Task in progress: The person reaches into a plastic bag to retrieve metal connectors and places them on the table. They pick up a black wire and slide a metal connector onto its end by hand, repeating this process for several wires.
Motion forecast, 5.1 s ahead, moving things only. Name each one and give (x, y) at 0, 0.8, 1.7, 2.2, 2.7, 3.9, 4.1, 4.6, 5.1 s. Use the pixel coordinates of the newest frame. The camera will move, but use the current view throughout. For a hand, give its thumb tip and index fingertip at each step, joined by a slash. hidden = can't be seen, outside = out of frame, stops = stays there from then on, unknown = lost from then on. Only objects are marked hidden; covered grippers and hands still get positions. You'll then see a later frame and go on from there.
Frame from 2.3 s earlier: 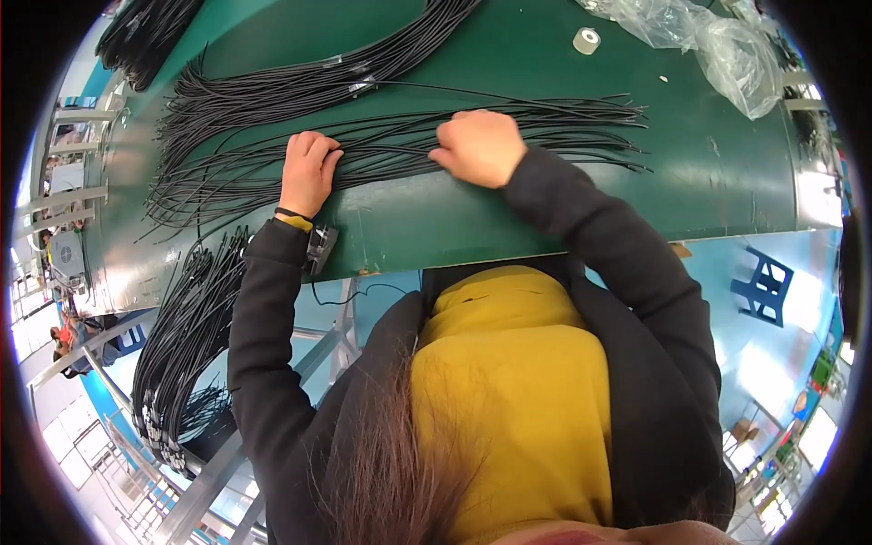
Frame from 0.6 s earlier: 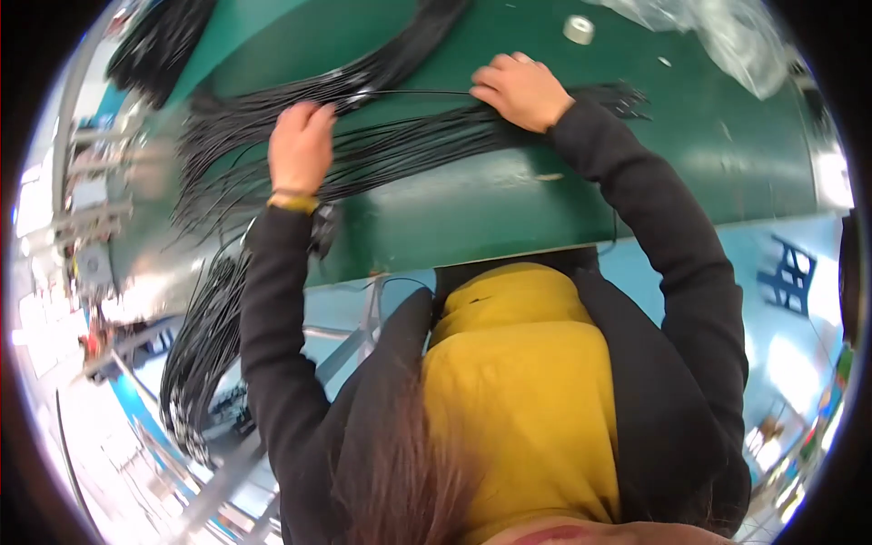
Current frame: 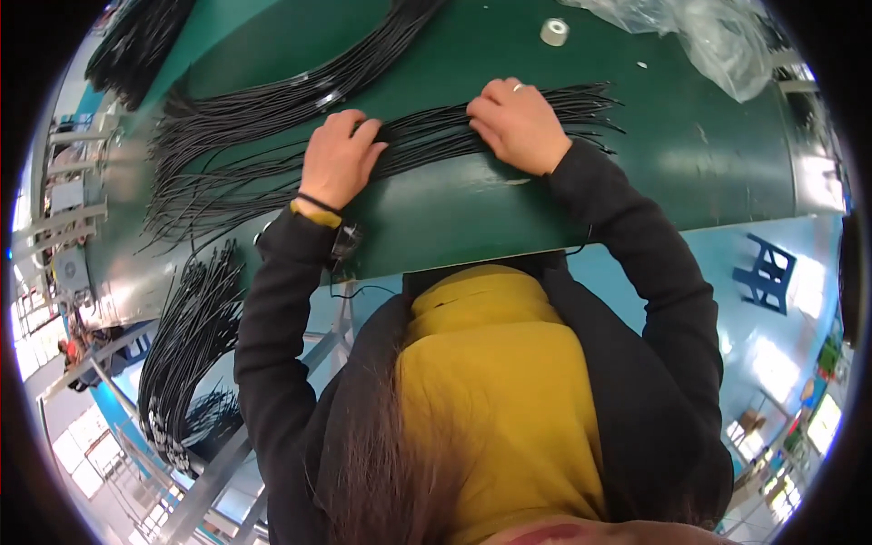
loose bunch of black wires: (402, 142) (439, 128) (418, 71) stops
clear plastic bag of metal connectors: (629, 12) (629, 12) outside outside outside outside outside outside (645, 25)
left hand: (378, 140)/(376, 121) (490, 111)/(489, 91) (803, 293)/(825, 340) (795, 327)/(825, 368) (808, 274)/(838, 318) (587, 12)/outside (569, 9)/outside (565, 9)/outside (474, 189)/(481, 169)
right hand: (479, 123)/(479, 111) (557, 138)/(551, 109) (643, 2)/(642, 3) (653, 26)/(654, 23) outside outside outside outside (655, 103)/(647, 110)

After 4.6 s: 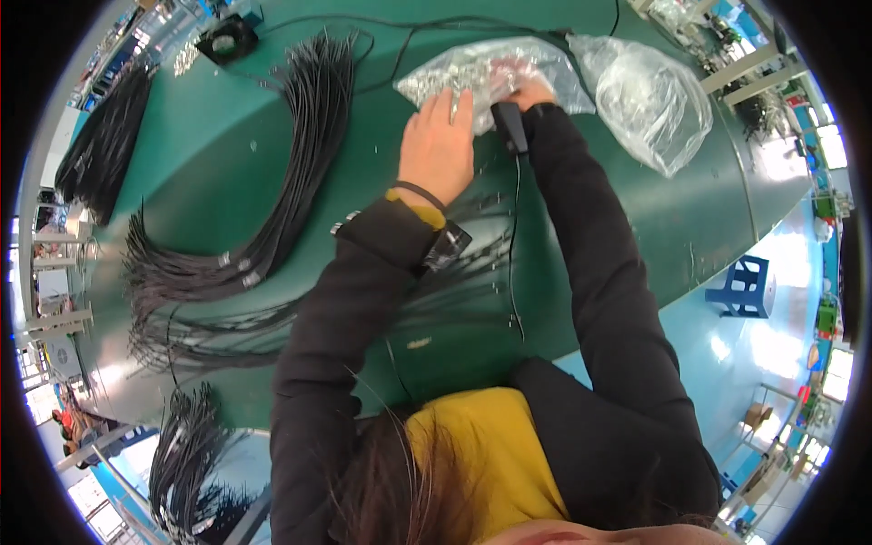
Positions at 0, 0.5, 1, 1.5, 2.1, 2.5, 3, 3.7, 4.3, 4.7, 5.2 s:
loose bunch of black wires: (279, 331) (279, 331) (295, 335) (297, 315) (332, 272) stops
clear plastic bag of metal connectors: (490, 75) (516, 181) (516, 181) (516, 181) hidden hidden hidden hidden hidden hidden hidden
handful of metal connectors: hidden (570, 247) (521, 335) (520, 333) (530, 342) (536, 342) (540, 333) (547, 306) (538, 278) (523, 292) (512, 317)
left hand: (458, 132)/(463, 95) (384, 345)/(385, 331) (387, 301)/(387, 290) (324, 360)/(325, 350) (401, 335)/(409, 319) (469, 312)/(480, 305) (493, 328)/(504, 320) (488, 326)/(498, 317) (482, 312)/(492, 302) (485, 310)/(488, 305) (476, 309)/(470, 303)
right hand: (494, 84)/(493, 65) (568, 217)/(556, 230) (518, 306)/(498, 312) (516, 304)/(500, 311) (530, 317)/(515, 316) (540, 313)/(530, 313) (543, 308)/(533, 306) (563, 273)/(554, 276) (549, 248)/(538, 253) (536, 263)/(524, 269) (517, 285)/(503, 290)

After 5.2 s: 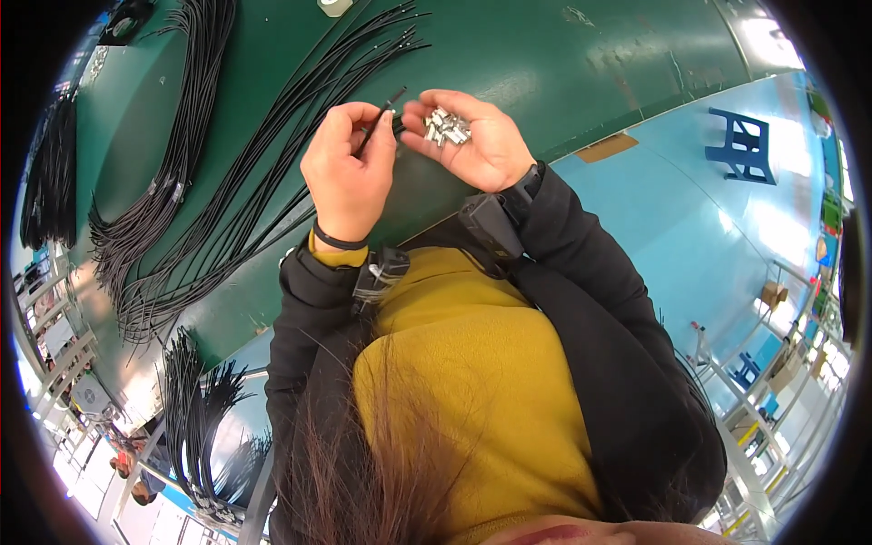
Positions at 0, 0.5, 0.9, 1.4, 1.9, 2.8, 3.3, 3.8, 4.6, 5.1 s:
handful of metal connectors: (447, 128) (455, 139) (493, 132) (499, 138) (449, 102) (519, 156) hidden hidden (498, 141) (507, 142)
single black wire: (293, 222) (301, 224) (313, 215) (314, 220) (318, 226) (345, 228) (338, 229) (335, 230) (305, 249) (273, 262)
left hand: (393, 124)/(381, 116) (415, 134)/(410, 122) (423, 132)/(423, 122) (423, 137)/(424, 127) (411, 102)/(409, 89) (434, 154)/(436, 145) (441, 169)/(444, 159) (436, 175)/(445, 166) (449, 161)/(446, 146) (457, 163)/(450, 159)
right hand: (441, 88)/(424, 98) (447, 105)/(435, 106) (479, 103)/(472, 103) (476, 109)/(473, 110) (416, 61)/(417, 86) (497, 149)/(498, 145) (481, 153)/(485, 149) (476, 158)/(483, 172) (457, 145)/(454, 154) (471, 139)/(470, 149)

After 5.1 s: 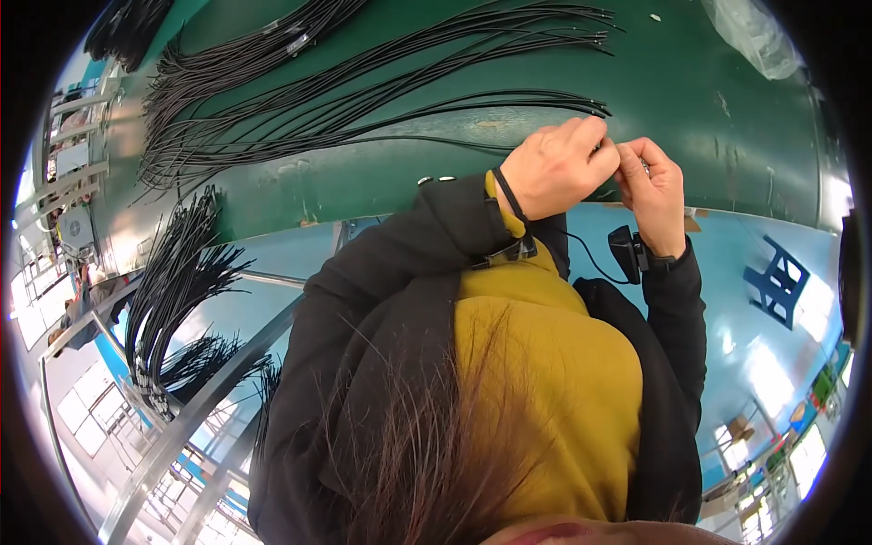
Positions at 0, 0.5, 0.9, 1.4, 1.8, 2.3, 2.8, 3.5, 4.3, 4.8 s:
loose bunch of black wires: (347, 90) (347, 90) (347, 90) (347, 90) (347, 90) (386, 72) (368, 86) stops
handful of metal connectors: (644, 168) (628, 164) (640, 169) (654, 175) (662, 179) (625, 145) (616, 138) (614, 141) (633, 139) (622, 134)
single black wire: (429, 139) (431, 154) (414, 136) (407, 164) (413, 150) stops
single black wire: hidden hidden hidden hidden hidden hidden (449, 121) (438, 134) (431, 137) (398, 132)
left hand: (598, 161)/(597, 154) (592, 153)/(582, 143) (526, 147)/(515, 139) (286, 176)/(283, 169) (345, 150)/(346, 135) (540, 66)/(545, 63) (570, 113)/(578, 107) (565, 112)/(573, 105) (584, 122)/(579, 117) (599, 119)/(592, 108)
right hand: (618, 148)/(611, 156) (605, 146)/(599, 150) (638, 143)/(629, 144) (629, 170)/(625, 178) (639, 158)/(638, 164) (627, 115)/(612, 109) (618, 114)/(604, 101) (621, 106)/(610, 107) (628, 104)/(621, 108) (617, 87)/(609, 99)

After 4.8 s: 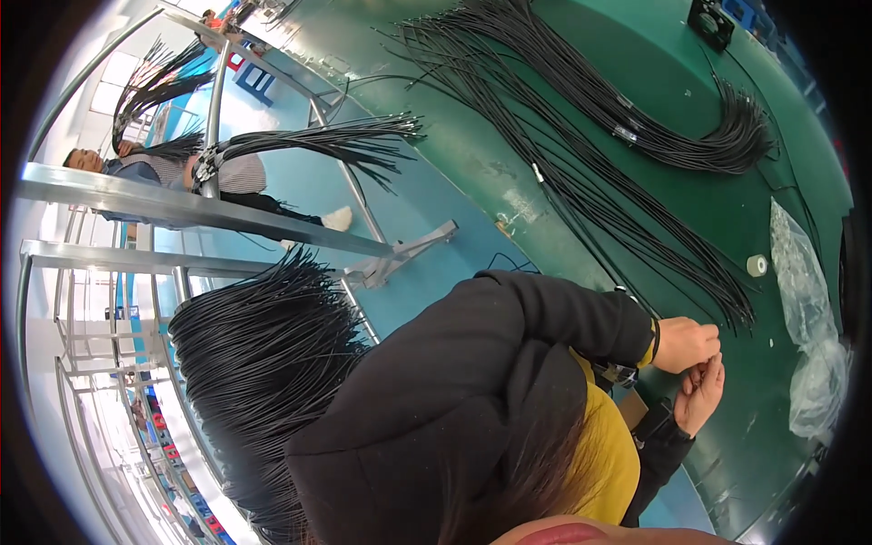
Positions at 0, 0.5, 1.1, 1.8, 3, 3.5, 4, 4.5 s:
single black wire: (597, 245) (589, 255) (582, 261) (575, 267) (589, 275) (550, 260) (561, 251) (562, 257)
left hand: (697, 364)/(700, 356) (700, 335)/(703, 334) (675, 340)/(677, 344) (687, 362)/(696, 357) (521, 178)/(527, 176) (534, 199)/(543, 191) (535, 199)/(543, 197) (524, 184)/(529, 179)
right hand: (719, 357)/(708, 359) (712, 361)/(709, 343) (702, 367)/(690, 376) (694, 368)/(690, 369) (689, 380)/(685, 384) (680, 415)/(677, 420) stops

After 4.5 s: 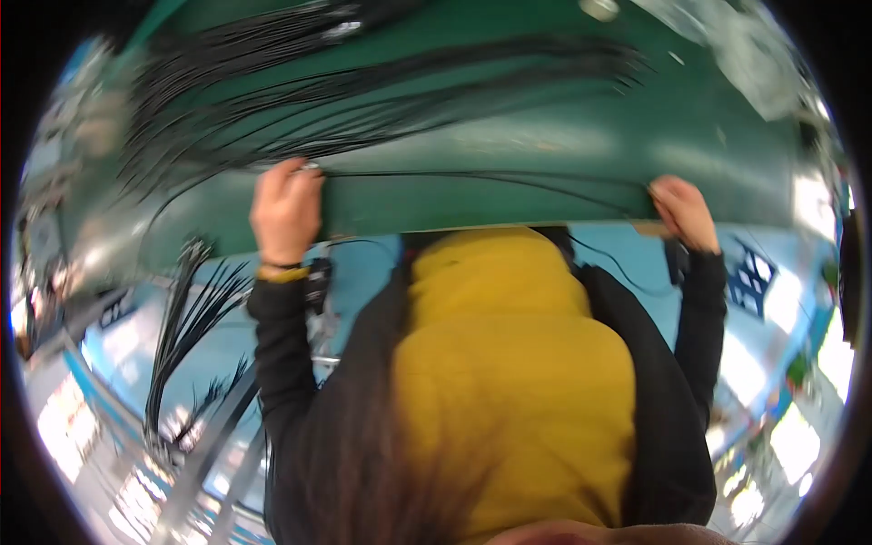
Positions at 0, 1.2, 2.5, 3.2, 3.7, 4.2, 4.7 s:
loose bunch of black wires: (375, 98) (364, 71) (457, 41) stops
single black wire: (416, 172) (565, 181) stops
single black wire: hidden hidden (481, 122) (476, 123) (474, 130) (438, 153) (446, 147)
left hand: (312, 177)/(310, 170) (446, 69)/(446, 63) (588, 99)/(592, 95) (588, 100)/(589, 95) (580, 103)/(582, 99) (605, 112)/(610, 99) (605, 115)/(607, 110)
right hand: (654, 187)/(654, 196) (583, 96)/(580, 107) (637, 98)/(628, 103) (636, 95)/(625, 94) (633, 99)/(626, 100) (618, 103)/(615, 109) (652, 90)/(642, 96)

